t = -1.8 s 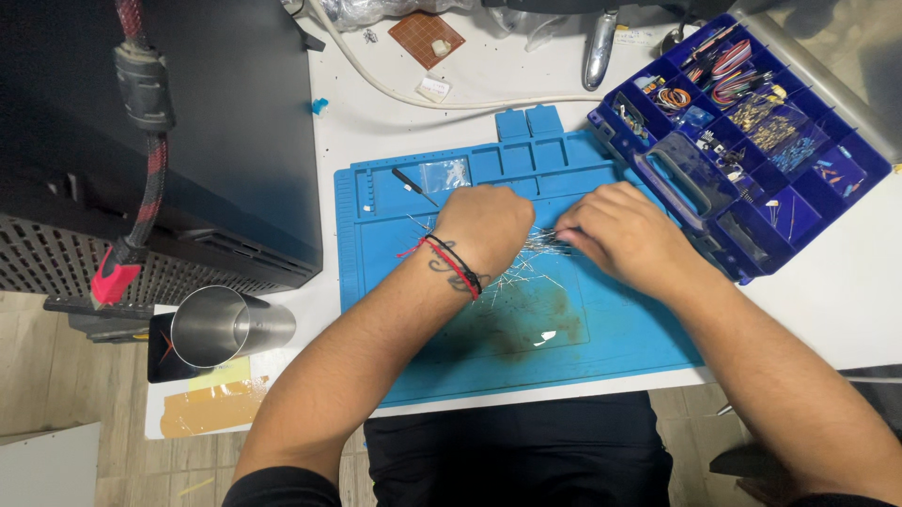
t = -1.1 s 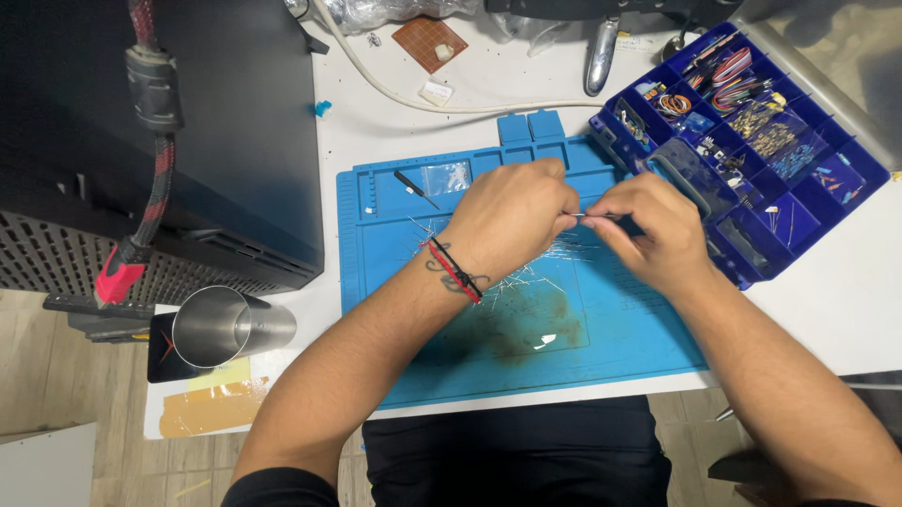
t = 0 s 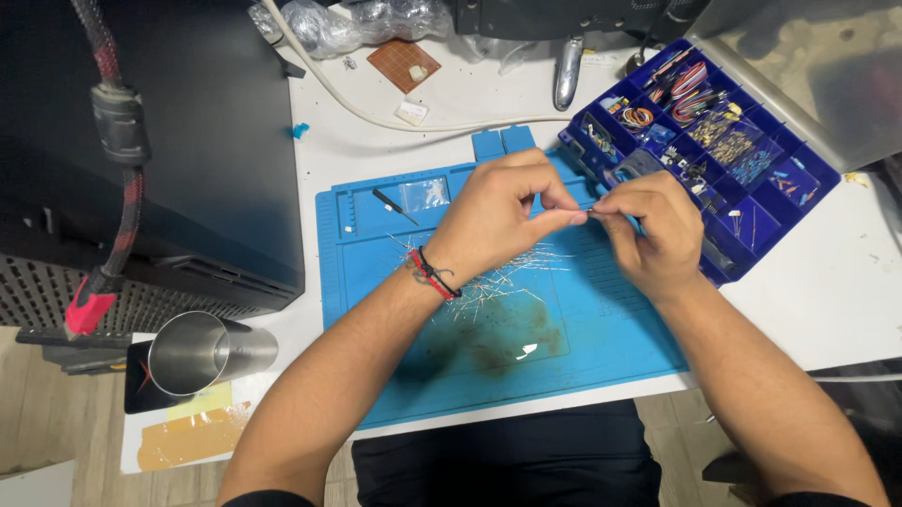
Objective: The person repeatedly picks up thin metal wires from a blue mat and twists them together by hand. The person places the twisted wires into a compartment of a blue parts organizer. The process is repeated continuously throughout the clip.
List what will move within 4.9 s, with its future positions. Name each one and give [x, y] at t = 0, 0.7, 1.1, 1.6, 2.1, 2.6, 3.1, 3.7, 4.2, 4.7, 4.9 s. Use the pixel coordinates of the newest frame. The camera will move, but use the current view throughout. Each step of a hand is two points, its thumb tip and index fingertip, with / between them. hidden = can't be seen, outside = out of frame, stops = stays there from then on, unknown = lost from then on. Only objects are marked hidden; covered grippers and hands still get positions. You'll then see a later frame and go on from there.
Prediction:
thin wire-lead resistor: [589, 211] [735, 119] [719, 116] hidden hidden hidden hidden hidden hidden hidden hidden
thin wire-lead resistor: hidden hidden hidden hidden hidden [513, 248] [520, 239] [530, 233] [526, 254] [525, 261] [531, 263]
left hand: [574, 213]/[572, 208] [515, 259]/[504, 252] [510, 256]/[498, 251] [499, 281]/[492, 263] [494, 266]/[487, 261] [502, 253]/[498, 250] [502, 248]/[499, 246] [510, 264]/[504, 240] [511, 257]/[516, 258] [519, 263]/[523, 257] [521, 266]/[527, 261]
right hand: [594, 199]/[597, 203] [753, 125]/[747, 108] [743, 107]/[732, 110] [617, 178]/[614, 165] [515, 263]/[523, 258] [518, 251]/[516, 244] [523, 242]/[525, 239] [538, 230]/[541, 225] [529, 250]/[532, 248] [529, 257]/[536, 255] [530, 259]/[537, 259]

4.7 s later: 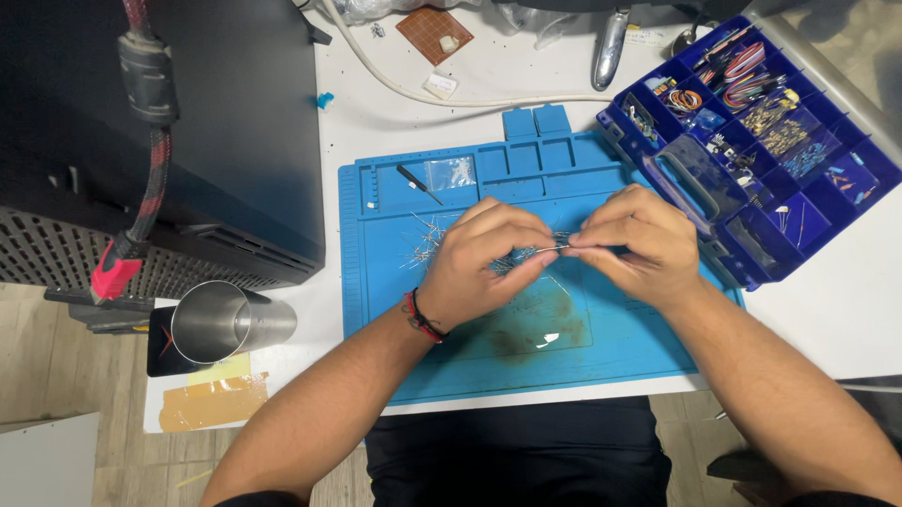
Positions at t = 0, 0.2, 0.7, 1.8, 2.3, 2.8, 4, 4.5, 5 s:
left hand: [553, 251]/[558, 245] [556, 254]/[563, 249] [558, 256]/[563, 252] [544, 234]/[543, 233] [542, 238]/[547, 228] [524, 246]/[520, 244] [538, 248]/[534, 228] [541, 239]/[540, 234] [549, 250]/[551, 248]
right hand: [563, 245]/[571, 243] [564, 247]/[571, 248] [563, 249]/[573, 247] [777, 127]/[755, 135] [865, 102]/[873, 60] [548, 260]/[549, 235] [562, 226]/[561, 224] [557, 231]/[559, 228] [560, 240]/[571, 243]

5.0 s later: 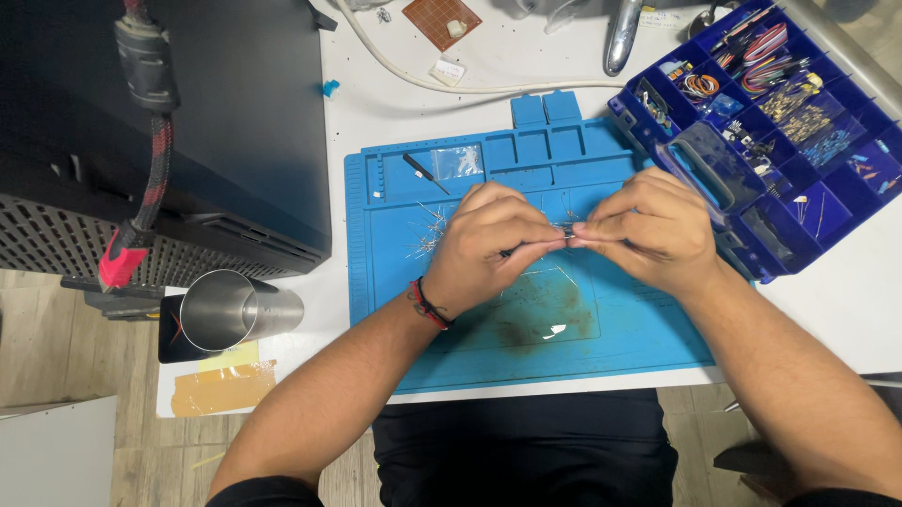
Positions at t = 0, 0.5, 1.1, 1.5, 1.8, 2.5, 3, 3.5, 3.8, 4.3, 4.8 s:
thin wire-lead resistor: [569, 237] [573, 239] [570, 241] [575, 243] [664, 190] hidden hidden hidden hidden hidden hidden
right hand: [569, 229]/[580, 232] [573, 227]/[583, 235] [570, 245]/[581, 242] [575, 237]/[586, 241] [706, 177]/[691, 191] [804, 106]/[823, 81] [606, 228]/[611, 221] [571, 236]/[590, 238] [574, 229]/[575, 227] [579, 239]/[584, 235] [571, 242]/[587, 244]

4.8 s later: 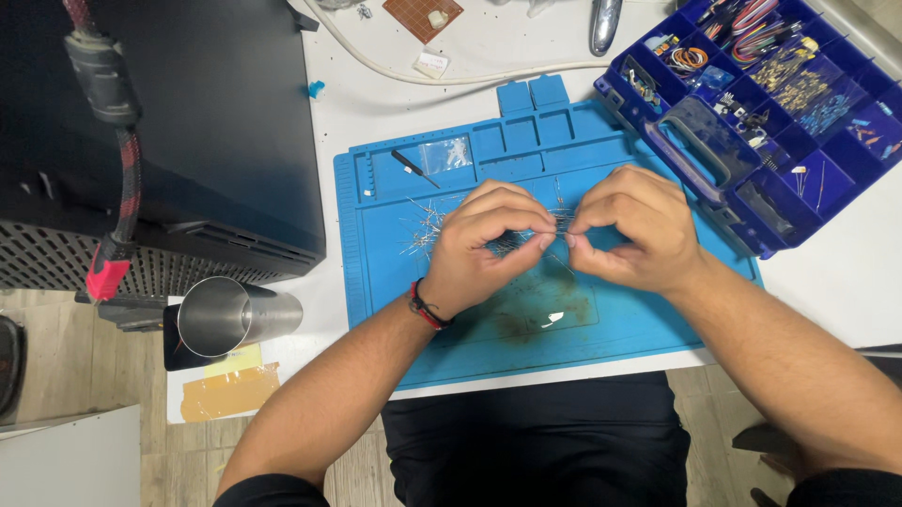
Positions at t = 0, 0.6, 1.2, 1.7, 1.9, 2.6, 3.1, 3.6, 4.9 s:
thin wire-lead resistor: [562, 232] [571, 224] [565, 237] [630, 189] [895, 62] hidden hidden hidden hidden
left hand: [555, 234]/[555, 233] [543, 226]/[545, 228] [551, 238]/[550, 235] [558, 247]/[555, 210] [552, 238]/[555, 218] [538, 226]/[550, 207] [529, 220]/[538, 206] [537, 227]/[542, 203] [554, 233]/[553, 229]
right hand: [557, 230]/[574, 232] [576, 222]/[593, 221] [571, 236]/[581, 234] [694, 168]/[676, 168] outside [691, 122]/[686, 111] [568, 195]/[567, 195] [575, 205]/[591, 198] [568, 228]/[577, 224]

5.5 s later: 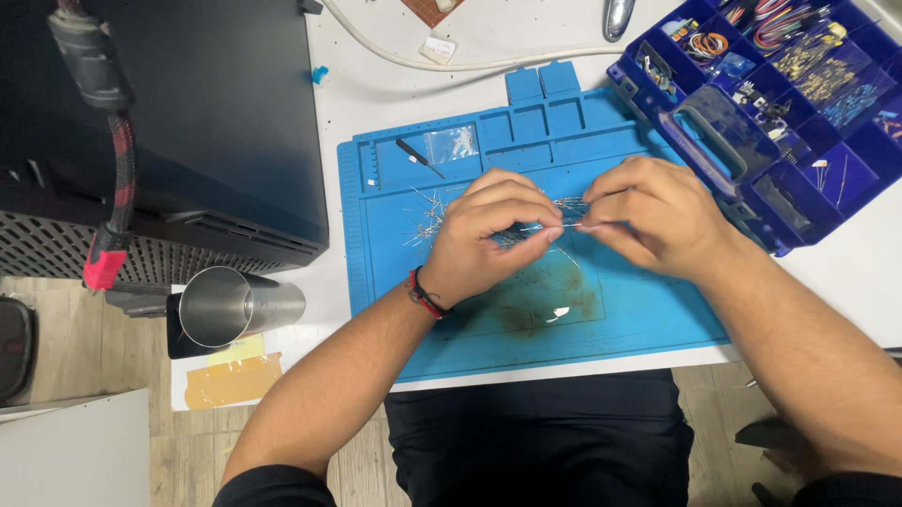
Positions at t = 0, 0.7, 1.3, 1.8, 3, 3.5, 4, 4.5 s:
left hand: [558, 225]/[558, 228] [563, 231]/[564, 226] [567, 237]/[567, 226] [568, 240]/[566, 233] [552, 229]/[560, 213] [542, 232]/[547, 215] stops
right hand: [587, 222]/[588, 218] [581, 229]/[584, 225] [575, 228]/[578, 227] [575, 232]/[581, 228] [892, 23]/outside [590, 221]/[595, 204] [585, 218]/[597, 201] [588, 213]/[598, 209]

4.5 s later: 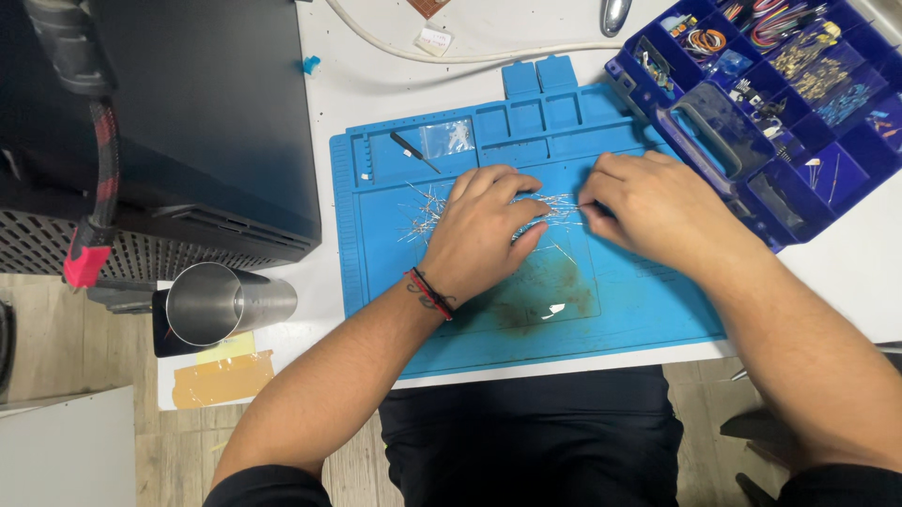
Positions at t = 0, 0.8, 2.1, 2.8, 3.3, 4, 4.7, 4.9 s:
thin wire-lead resistor: hidden hidden [567, 221] [848, 47] hidden hidden hidden hidden
left hand: [540, 227]/[542, 211] [549, 232]/[549, 198] [559, 222]/[559, 218] [572, 249]/[569, 225] [563, 247]/[557, 234] [550, 252]/[546, 238] [547, 240]/[542, 251] [556, 233]/[547, 243]
right hand: [584, 208]/[594, 204] [571, 207]/[589, 206] [573, 217]/[584, 220] [894, 28]/[888, 20] unknown

